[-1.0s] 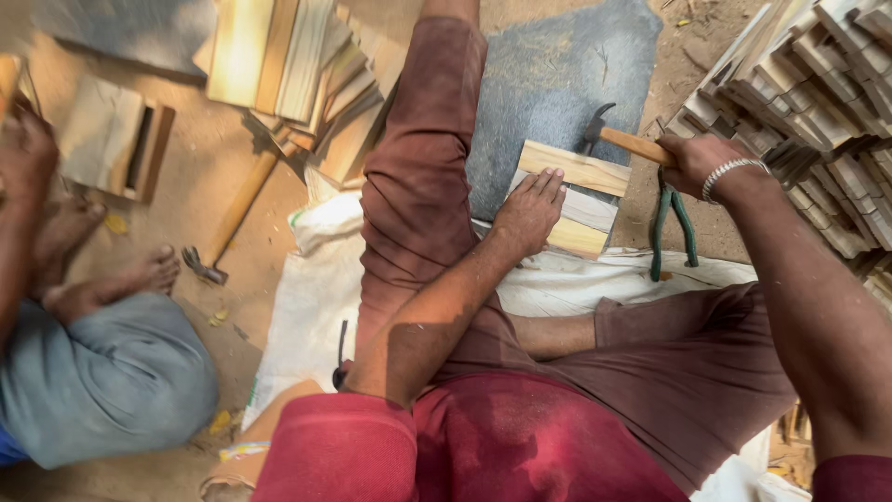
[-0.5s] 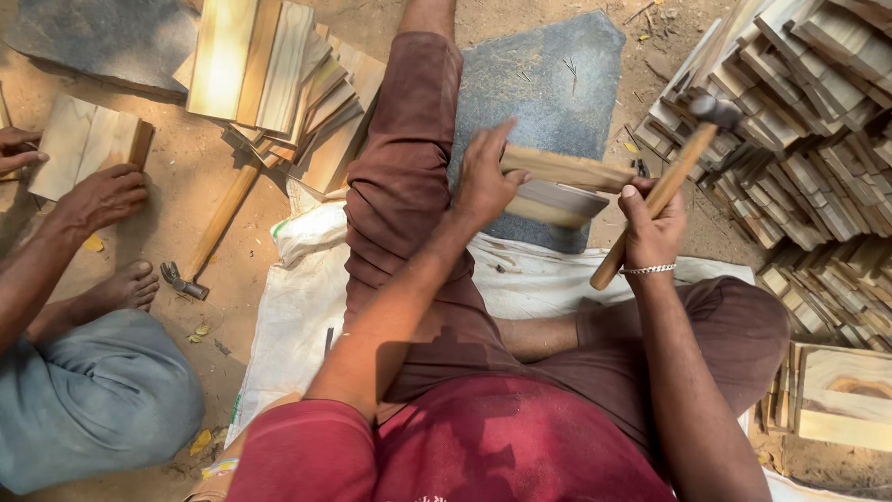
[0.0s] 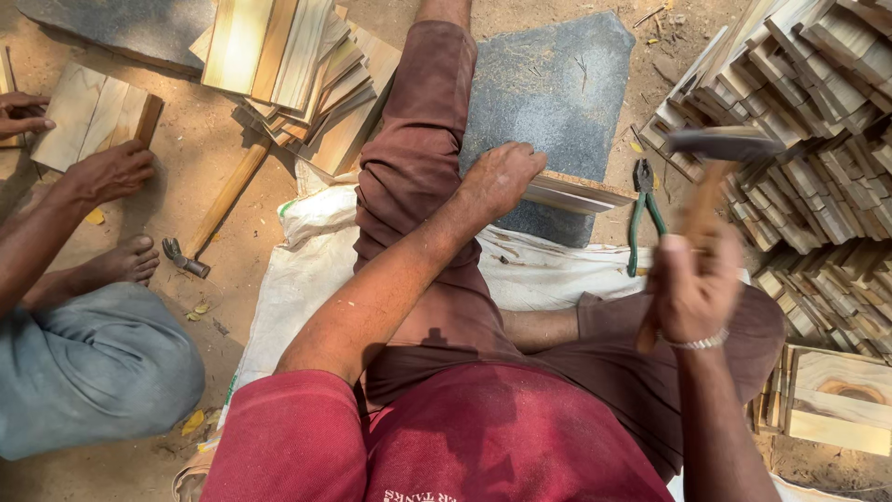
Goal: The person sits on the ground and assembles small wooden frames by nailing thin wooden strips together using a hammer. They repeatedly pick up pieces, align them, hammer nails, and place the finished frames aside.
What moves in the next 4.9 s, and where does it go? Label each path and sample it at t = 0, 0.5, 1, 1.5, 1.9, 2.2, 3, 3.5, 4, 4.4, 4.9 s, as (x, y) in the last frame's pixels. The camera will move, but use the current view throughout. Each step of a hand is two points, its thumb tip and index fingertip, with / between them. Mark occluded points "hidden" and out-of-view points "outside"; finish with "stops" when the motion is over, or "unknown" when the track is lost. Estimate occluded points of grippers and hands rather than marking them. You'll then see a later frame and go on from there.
claw hammer with wooden handle: (700, 209) (697, 225) (686, 209) (655, 249) (686, 306) (753, 309) (723, 285) (865, 310) (741, 284) (766, 297) (632, 274)
small panel of wooden strips: (564, 190) (566, 189) (568, 189) (571, 191) (601, 186) (627, 198) (631, 198) (639, 198) (642, 201) (565, 196) (556, 203)
left hand: (520, 171)/(533, 168) (516, 175)/(531, 167) (517, 177)/(533, 167) (524, 181)/(542, 170) (625, 187)/(622, 177) (647, 202)/(651, 191) (656, 198)/(660, 189) (660, 194)/(664, 189) (664, 203)/(668, 196) (539, 188)/(552, 181) (528, 195)/(544, 189)
right hand: (676, 235)/(681, 223) (658, 254)/(678, 256) (657, 260)/(671, 262) (623, 285)/(632, 295) (656, 325)/(648, 314) (708, 335)/(699, 317) (684, 302)/(676, 307) (773, 333)/(762, 322) (699, 307)/(691, 313) (716, 324)/(709, 319) (600, 303)/(619, 311)

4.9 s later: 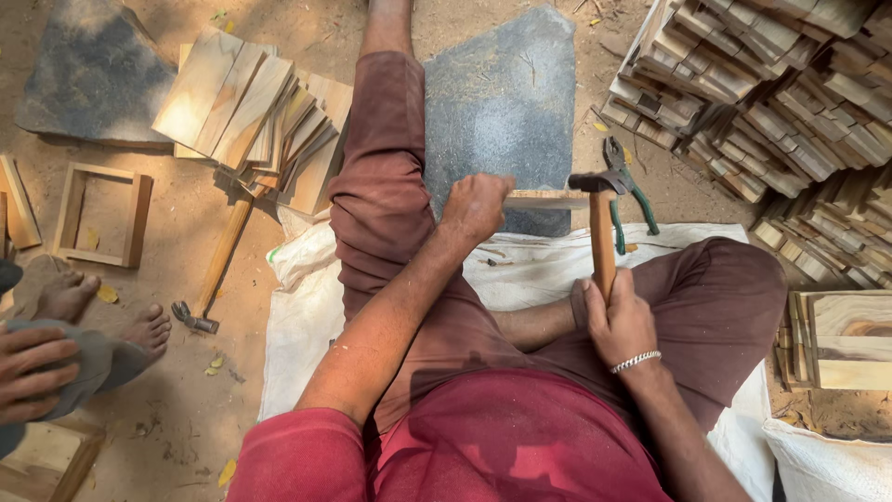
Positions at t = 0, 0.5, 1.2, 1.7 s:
claw hammer with wooden handle: (604, 248) (536, 310) stops
small panel of wooden strips: (530, 199) (610, 213) (882, 333) (882, 333)
left hand: (494, 197)/(508, 189) (576, 263)/(572, 240) (577, 266)/(577, 243) (442, 237)/(427, 206)
right hand: (584, 283)/(605, 287) (613, 269)/(634, 245) (739, 392)/(766, 404) (790, 309)/(813, 307)

